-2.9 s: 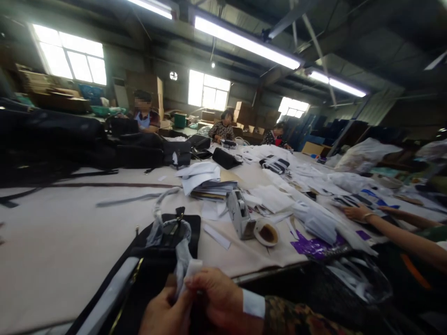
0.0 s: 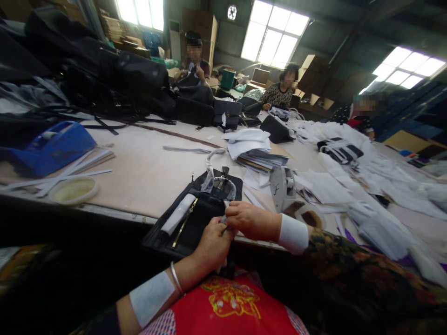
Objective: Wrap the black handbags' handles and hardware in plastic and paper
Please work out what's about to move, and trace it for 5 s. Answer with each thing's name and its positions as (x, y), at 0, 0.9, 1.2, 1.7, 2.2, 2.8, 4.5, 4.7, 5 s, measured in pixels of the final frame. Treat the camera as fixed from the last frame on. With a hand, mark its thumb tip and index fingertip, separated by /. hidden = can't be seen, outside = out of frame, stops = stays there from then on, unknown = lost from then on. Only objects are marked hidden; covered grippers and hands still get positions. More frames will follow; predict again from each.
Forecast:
black handbag with wrapped straps: (197, 217) (197, 217) (198, 217) (198, 217) (199, 217) (199, 217) hidden (204, 213) (206, 216)
white foam strap wrap: (226, 233) (227, 234) (227, 234) (228, 231) (227, 236) (228, 242) hidden (232, 240) (233, 243)
left hand: (237, 227)/(238, 237) (235, 228)/(240, 230) (235, 231)/(241, 232) (235, 232)/(236, 244) (235, 233)/(235, 247) (233, 227)/(235, 242) unknown
right hand: (232, 227)/(234, 232) (233, 227)/(234, 232) (232, 229)/(235, 234) (233, 233)/(233, 236) (236, 241)/(233, 237) (241, 233)/(234, 229) unknown

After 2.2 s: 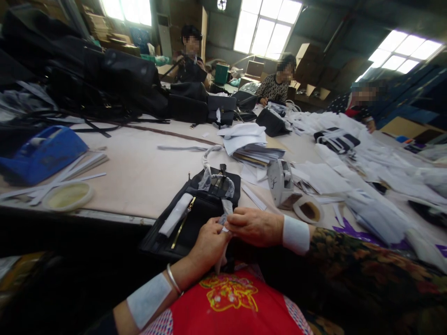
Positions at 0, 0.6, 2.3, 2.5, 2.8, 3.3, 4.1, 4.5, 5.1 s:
white foam strap wrap: (225, 233) (226, 238) hidden (229, 236) (231, 239) stops

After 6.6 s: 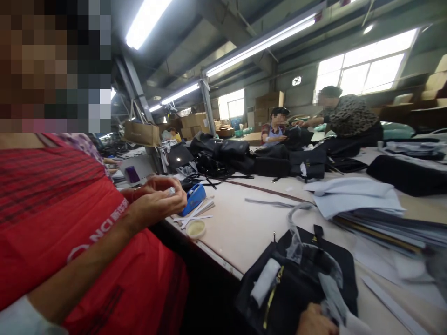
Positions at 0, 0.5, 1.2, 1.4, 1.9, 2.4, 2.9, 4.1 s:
black handbag with wrapped straps: (297, 287) (309, 285) (301, 290) (299, 287) (294, 287) (297, 287) (299, 290) (306, 293)
white foam strap wrap: (353, 326) outside outside outside outside outside outside outside
left hand: (180, 197)/(197, 209) outside outside outside outside (354, 334)/outside outside outside

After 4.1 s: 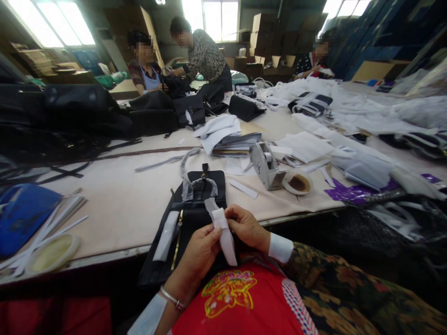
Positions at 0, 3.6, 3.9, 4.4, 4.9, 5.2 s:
black handbag with wrapped straps: (189, 228) hidden (217, 235) (211, 242) (200, 240) (200, 240)
white foam wrapping sheet: hidden (253, 197) (246, 216) (231, 198) (215, 222) (203, 238)
white foam strap wrap: (225, 236) (245, 247) (245, 247) (245, 247) (246, 236) (246, 231)
right hand: (225, 221)/(226, 220) (262, 196)/(261, 193) (256, 211)/(255, 208) (243, 199)/(242, 197) unknown

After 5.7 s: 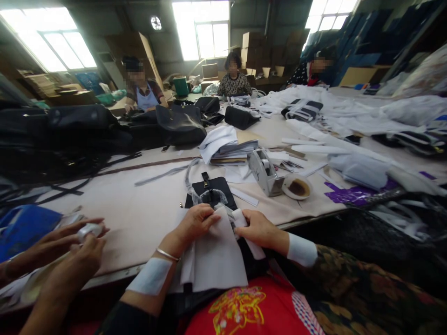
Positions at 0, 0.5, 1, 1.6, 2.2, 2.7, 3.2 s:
white foam wrapping sheet: (213, 253) (216, 256) (216, 254) (217, 254) (210, 238) stops
left hand: (219, 216)/(210, 226) (220, 219)/(216, 224) (220, 208)/(218, 214) (221, 209)/(217, 214) (244, 274)/(241, 261) (242, 268)/(243, 273) (240, 258)/(241, 264)
right hand: (237, 231)/(236, 225) (239, 228)/(236, 220) (237, 226)/(237, 226) (233, 229)/(240, 233) (237, 217)/(242, 224) (245, 247)/(253, 247) (257, 241)/(254, 243)

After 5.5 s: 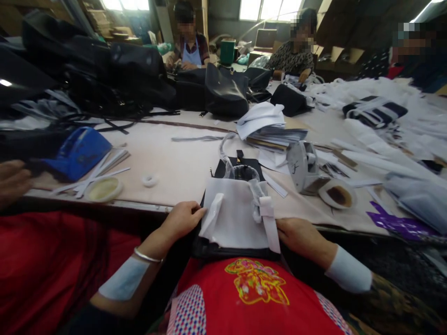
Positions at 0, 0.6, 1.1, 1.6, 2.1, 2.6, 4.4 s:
black handbag with wrapped straps: (236, 212) (234, 206) (234, 208) (233, 210) (231, 210) (236, 210) (235, 224)
left hand: (206, 208)/(202, 215) (209, 234)/(205, 232) (205, 257)/(205, 249) (215, 210)/(207, 215) (232, 157)/(230, 159) (232, 163)/(236, 165) outside/(289, 67)
right hand: (276, 228)/(280, 235) (214, 246)/(213, 242) (211, 253)/(208, 245) (234, 244)/(229, 244) (245, 223)/(238, 223) (274, 99)/(262, 92) (369, 74)/(356, 94)

